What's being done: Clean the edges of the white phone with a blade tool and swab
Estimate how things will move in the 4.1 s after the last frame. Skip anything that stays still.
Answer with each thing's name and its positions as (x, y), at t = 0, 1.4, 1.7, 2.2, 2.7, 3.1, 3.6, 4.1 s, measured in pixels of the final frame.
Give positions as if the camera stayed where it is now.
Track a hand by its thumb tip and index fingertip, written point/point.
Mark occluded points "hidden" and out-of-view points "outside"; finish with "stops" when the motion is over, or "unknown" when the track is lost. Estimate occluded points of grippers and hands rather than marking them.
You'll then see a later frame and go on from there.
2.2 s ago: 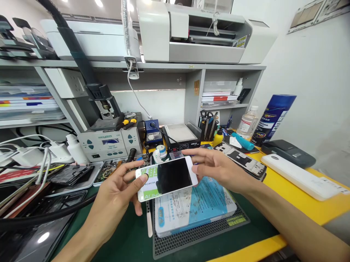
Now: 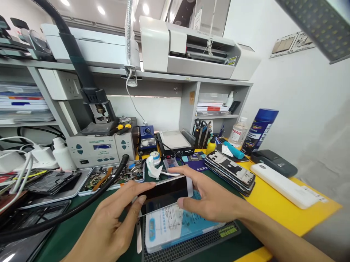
white smartphone: (165, 194) (158, 191) (160, 193) (159, 192) stops
left hand: (145, 201)/(155, 181) (139, 186)/(142, 172) (141, 188)/(141, 172) (141, 184)/(141, 172) (141, 182)/(140, 172) (141, 181)/(139, 172) stops
right hand: (179, 203)/(166, 169) (180, 189)/(168, 168) (174, 177)/(176, 186) (175, 180)/(171, 184) (177, 187)/(165, 176) (178, 194)/(165, 173) (174, 178)/(173, 182) (175, 190)/(168, 179)

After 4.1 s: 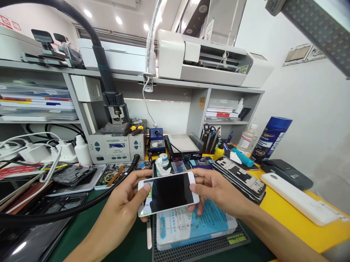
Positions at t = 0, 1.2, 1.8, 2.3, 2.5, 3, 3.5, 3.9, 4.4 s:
white smartphone: (168, 193) (171, 190) (171, 194) (172, 193) (171, 194) (172, 193) (174, 179) (171, 186) (149, 171)
left hand: (153, 181)/(150, 169) (152, 182)/(154, 173) (152, 184)/(152, 172) (152, 187)/(156, 179) (153, 188)/(157, 184) (154, 189)/(157, 184) (150, 175)/(152, 178) (161, 176)/(167, 179) (155, 151)/(161, 160)
right hand: (187, 191)/(178, 180) (186, 189)/(179, 173) (187, 180)/(179, 177) (187, 177)/(181, 172) (186, 178)/(181, 172) (184, 184)/(181, 173) (186, 183)/(192, 180) (184, 200)/(194, 196) (218, 149)/(214, 162)

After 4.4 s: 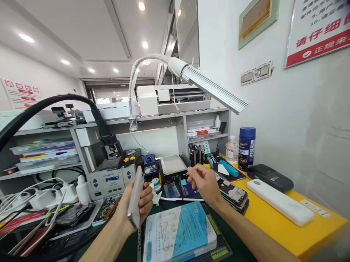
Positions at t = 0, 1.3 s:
white smartphone: (136, 196) (138, 217)
white and purple toothbrush: (185, 199) (178, 192)
left hand: (141, 178)/(144, 185) (135, 178)/(148, 197)
right hand: (187, 167)/(188, 179) (188, 191)/(190, 194)

